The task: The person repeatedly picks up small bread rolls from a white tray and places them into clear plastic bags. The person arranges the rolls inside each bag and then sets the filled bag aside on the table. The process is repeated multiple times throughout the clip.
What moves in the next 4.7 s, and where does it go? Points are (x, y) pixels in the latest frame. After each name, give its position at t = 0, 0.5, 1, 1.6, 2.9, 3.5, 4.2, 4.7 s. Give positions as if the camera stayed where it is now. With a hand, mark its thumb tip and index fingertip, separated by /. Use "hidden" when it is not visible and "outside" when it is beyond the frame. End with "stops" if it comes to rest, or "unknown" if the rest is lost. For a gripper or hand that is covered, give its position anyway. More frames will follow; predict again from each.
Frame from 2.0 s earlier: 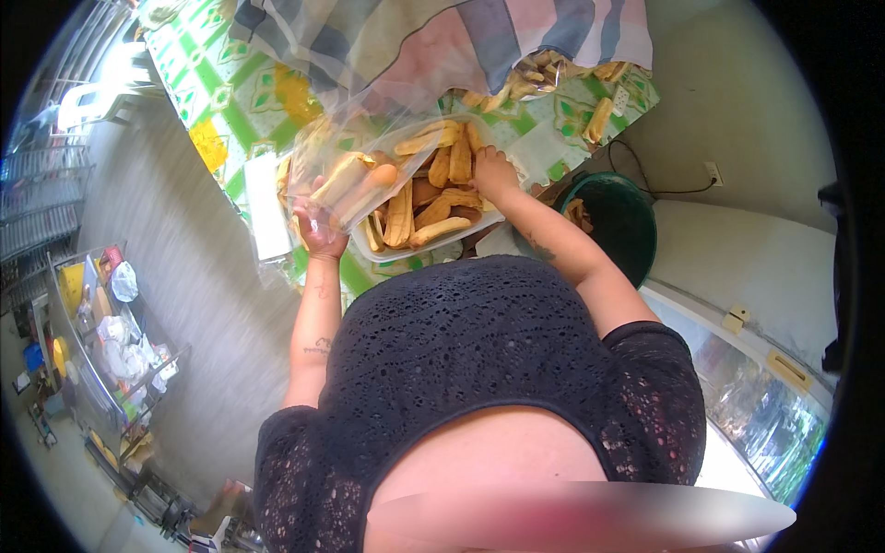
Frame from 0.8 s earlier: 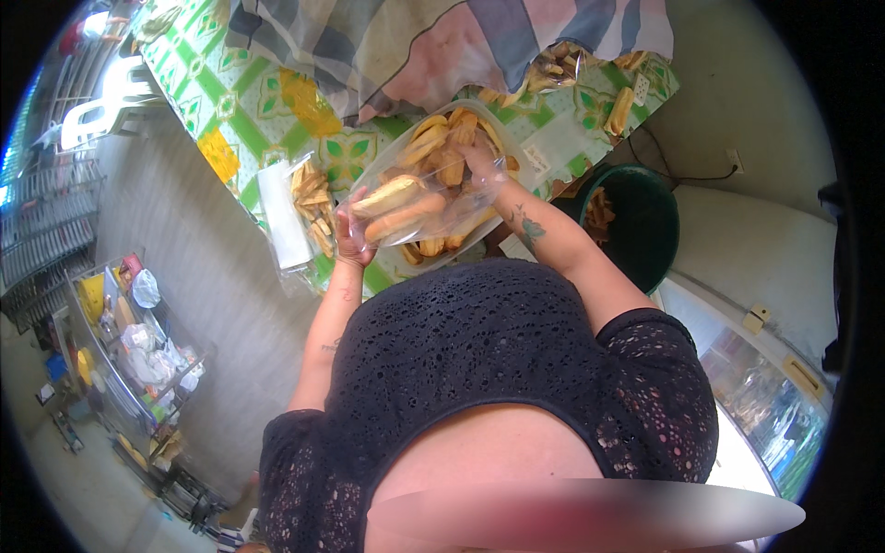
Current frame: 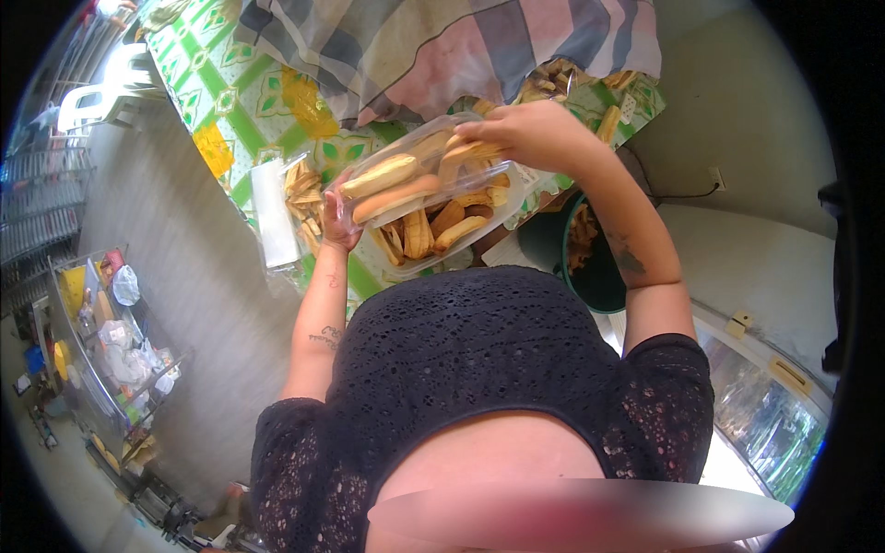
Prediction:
clear plastic bag of bread: (404, 180) (429, 206) (398, 209) (384, 217) (450, 209) (451, 212) (512, 184) (507, 181)
white plastic tray: (440, 200) (440, 200) (440, 200) (442, 186) (457, 183) stops
handful of bread rolls: (470, 156) (406, 216) (368, 234) (362, 240) (417, 218) (417, 219) (476, 177) (476, 177)
stack of labeled plastic bags: (542, 157) (542, 157) (542, 157) (542, 157) (542, 157) (564, 176) (574, 191) (558, 163)
left hand: (323, 192)/(355, 168) (363, 205)/(381, 164) (327, 228)/(343, 196) (333, 227)/(352, 218) (388, 182)/(411, 173) (413, 181)/(415, 174) (464, 143)/(480, 139) (469, 139)/(486, 135)
right hand: (502, 158)/(458, 144) (431, 223)/(389, 207) (458, 180)/(421, 171) (521, 173)/(518, 161) (521, 169)/(519, 152) (542, 205)/(525, 161) (534, 179)/(534, 172) (562, 171)/(573, 168)

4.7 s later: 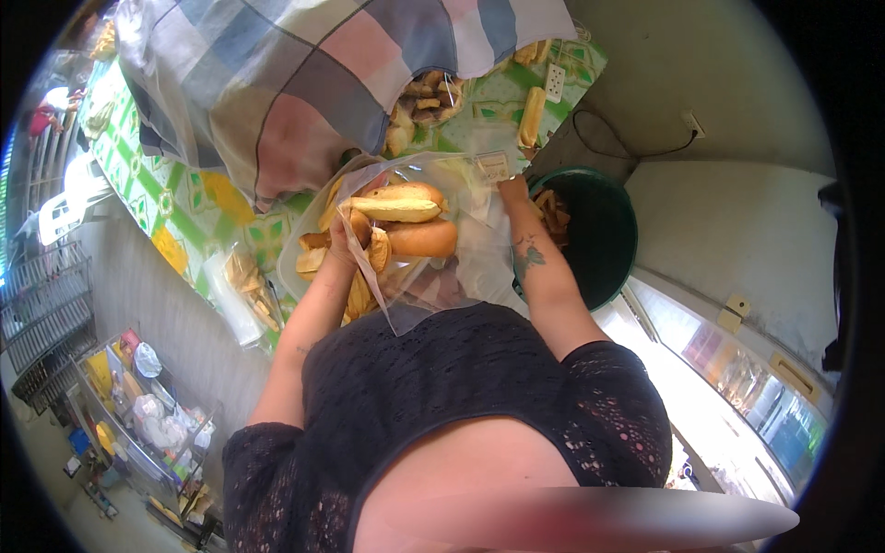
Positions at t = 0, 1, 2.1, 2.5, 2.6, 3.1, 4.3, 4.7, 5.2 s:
clear plastic bag of bread: (408, 232) (317, 271) (275, 280) (274, 294) (279, 292) (275, 288) (290, 296) (294, 294) (280, 287)
handful of bread rolls: (371, 242) (315, 295) (282, 318) (286, 331) (291, 330) (286, 321) (299, 334) (301, 332) (285, 320)
handful of bread rolls: hidden hidden hidden hidden hidden hidden (366, 273) (373, 267) (372, 173)
stack of labeled plastic bags: (492, 167) (440, 170) stops
left hand: (349, 207)/(377, 186) (269, 311)/(268, 257) (238, 337)/(249, 293) (241, 338)/(254, 294) (242, 337)/(258, 291) (240, 333)/(251, 287) (252, 341)/(263, 295) (248, 345)/(256, 301) (241, 339)/(242, 300)
right hand: (496, 178)/(510, 170) (331, 300)/(293, 299) (353, 255)/(341, 259) (325, 254)/(316, 246) (310, 261)/(307, 252) (374, 231)/(368, 215) (382, 241)/(365, 236) (391, 251)/(361, 253) (397, 188)/(371, 168)

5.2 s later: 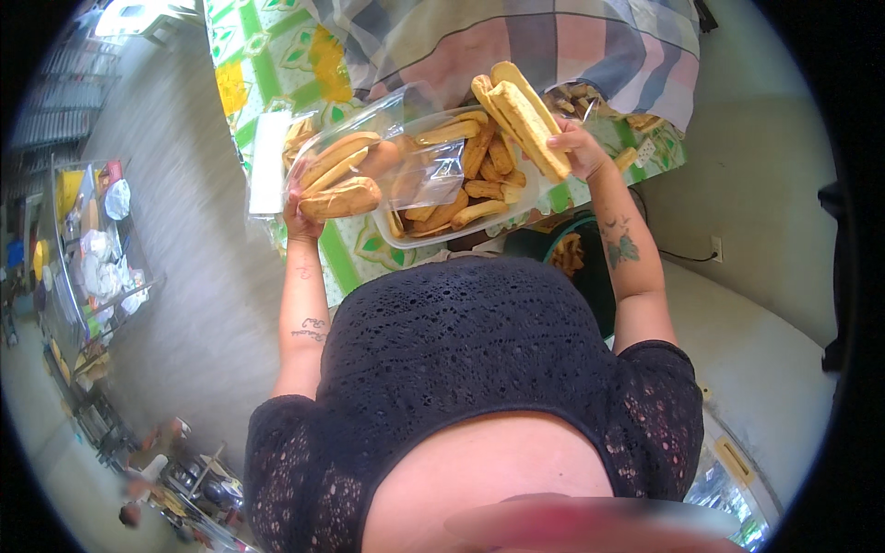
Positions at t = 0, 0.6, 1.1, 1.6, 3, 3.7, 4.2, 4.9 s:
clear plastic bag of bread: (357, 166) (395, 152) (445, 152) (361, 171) (373, 145) (398, 156) (414, 163) (401, 144)
handful of bread rolls: (340, 199) (378, 175) hidden hidden hidden hidden hidden hidden
handful of bread rolls: (523, 122) (486, 161) (436, 168) (342, 181) (365, 170) (388, 177) (400, 192) (381, 163)
handful of bread rolls: (449, 130) (449, 130) (449, 130) (449, 130) (494, 111) (437, 146) (411, 162) (487, 147)
left hand: (289, 191)/(304, 158) (326, 161)/(337, 125) (369, 171)/(381, 93) (287, 188)/(320, 154) (302, 160)/(340, 144) (324, 152)/(370, 139) (352, 169)/(379, 136) (317, 165)/(343, 114)
right hand: (541, 143)/(518, 118) (528, 172)/(513, 139) (453, 149)/(452, 128) (476, 101)/(468, 110) (530, 131)/(518, 100) (465, 158)/(469, 132) (455, 176)/(447, 155) (512, 181)/(511, 146)

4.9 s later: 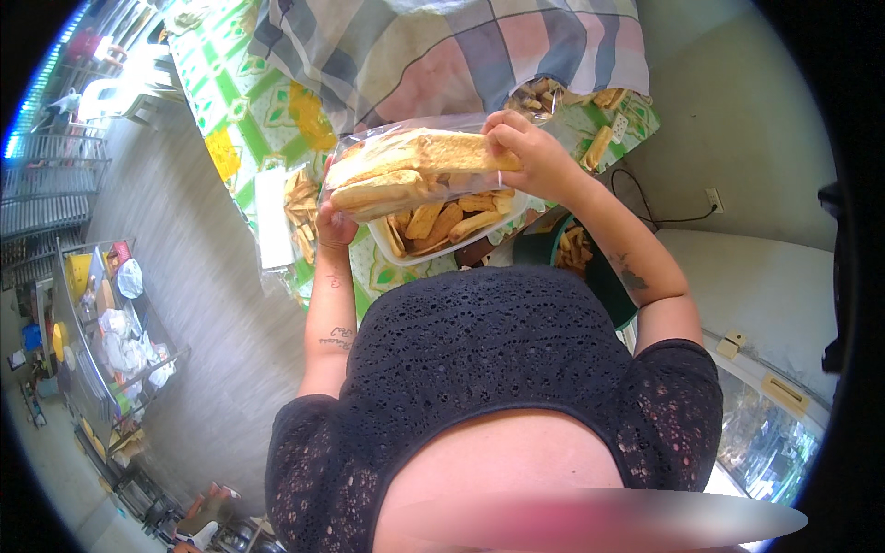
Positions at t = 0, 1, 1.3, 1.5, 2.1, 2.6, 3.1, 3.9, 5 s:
clear plastic bag of bread: (390, 173) (427, 167) (377, 163) (356, 178) (363, 199) (363, 166) (416, 168) (435, 174) (368, 187)
handful of bread rolls: (463, 152) (416, 177) (363, 176) (352, 185) (351, 214) (353, 182) hidden hidden hidden
long bread roll: (464, 161) (464, 161) (464, 161) (464, 163) (449, 163) (494, 137) (425, 171) (443, 186) (376, 204)
left hand: (318, 205)/(333, 157) (353, 168)/(383, 142) (307, 187)/(338, 166) (299, 206)/(328, 183) (294, 218)/(324, 198) (293, 188)/(325, 164) (327, 175)/(371, 141) (357, 174)/(368, 150) (315, 209)/(330, 184)
right hand: (495, 179)/(485, 147) (453, 186)/(447, 141) (508, 104)/(495, 102) (477, 158)/(473, 158) (450, 170)/(438, 160) (522, 155)/(517, 138) (473, 194)/(459, 161) (481, 166)/(492, 154) (396, 184)/(376, 163)

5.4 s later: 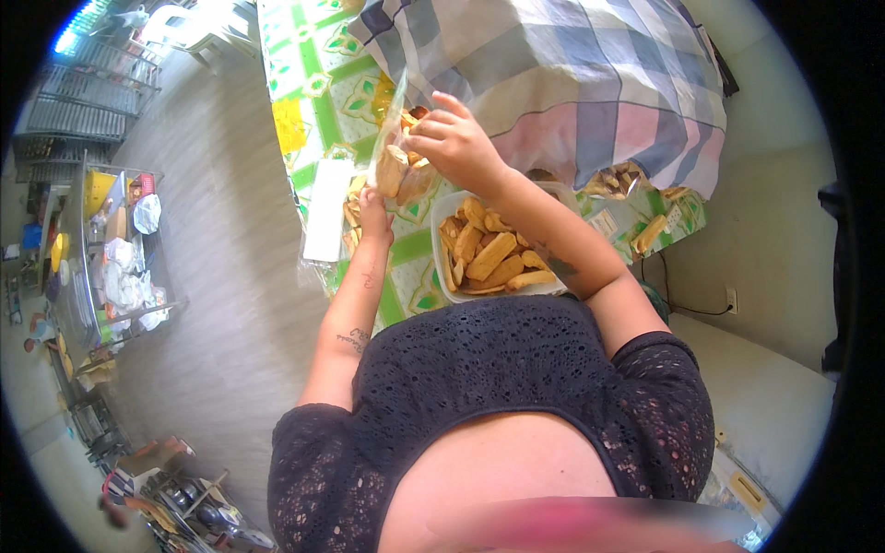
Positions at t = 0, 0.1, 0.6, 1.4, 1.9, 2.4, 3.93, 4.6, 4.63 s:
clear plastic bag of bread: (404, 155) (413, 139) (442, 168) (460, 144) hidden hidden hidden hidden hidden
checked cloth: (553, 90) (553, 90) (553, 90) (549, 69) (547, 98) (558, 105) stops
empty clear plastic bag: hidden hidden hidden hidden (619, 219) (612, 226) (562, 188) (530, 237) (537, 246)
left hand: (384, 189)/(375, 181) (393, 184)/(375, 173) (435, 187)/(404, 171) (446, 118)/(453, 112) (440, 149)/(432, 137) (588, 258)/(596, 245) (536, 196)/(532, 199) (533, 256)/(533, 247) (531, 258)/(530, 249)
right hand: (423, 153)/(409, 150) (425, 159)/(418, 158) (479, 146)/(457, 132) (474, 78)/(471, 71) (572, 214)/(564, 200) (606, 253)/(615, 238) (546, 279)/(555, 226) (540, 255)/(551, 218) (546, 253)/(557, 218)

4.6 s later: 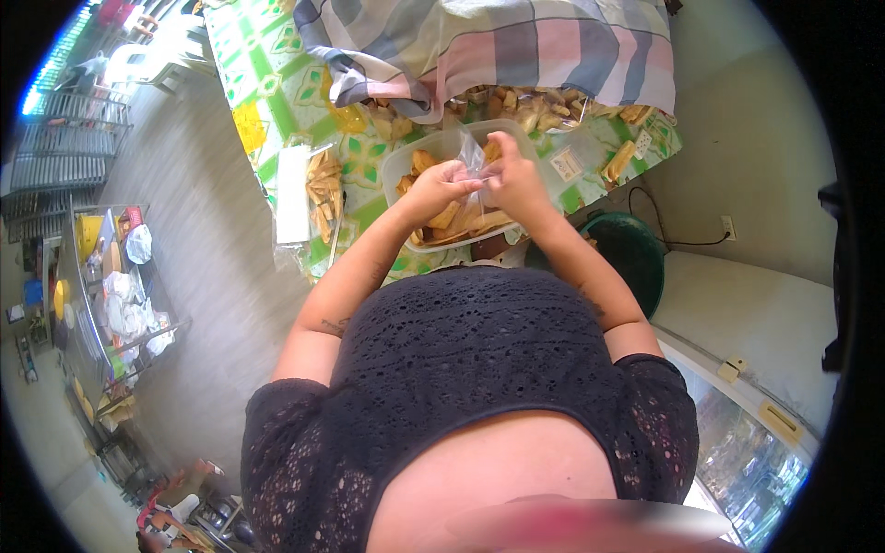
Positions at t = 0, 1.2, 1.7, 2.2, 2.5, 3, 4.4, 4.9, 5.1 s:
checked cloth: (491, 48) (485, 20) (484, 28) (483, 14) (482, 18) (490, 2) (490, 39) stops
empty clear plastic bag: (470, 163) (471, 153) (468, 148) (483, 157) (484, 168) (512, 133) (485, 155) (496, 165) (526, 185)
left hand: (475, 182)/(475, 176) (327, 98)/(346, 94) (352, 132)/(346, 137) (393, 115)/(389, 109) (377, 97)/(377, 109) (376, 75)/(385, 80) (517, 183)/(562, 140) (461, 147)/(451, 110) (467, 192)/(456, 160)
right hand: (490, 175)/(492, 137) (485, 140)/(486, 126) (482, 137)/(482, 120) (491, 142)/(487, 126) (494, 159)/(493, 142) (521, 128)/(521, 110) (488, 169)/(471, 141) (472, 194)/(455, 149) (486, 171)/(500, 132)

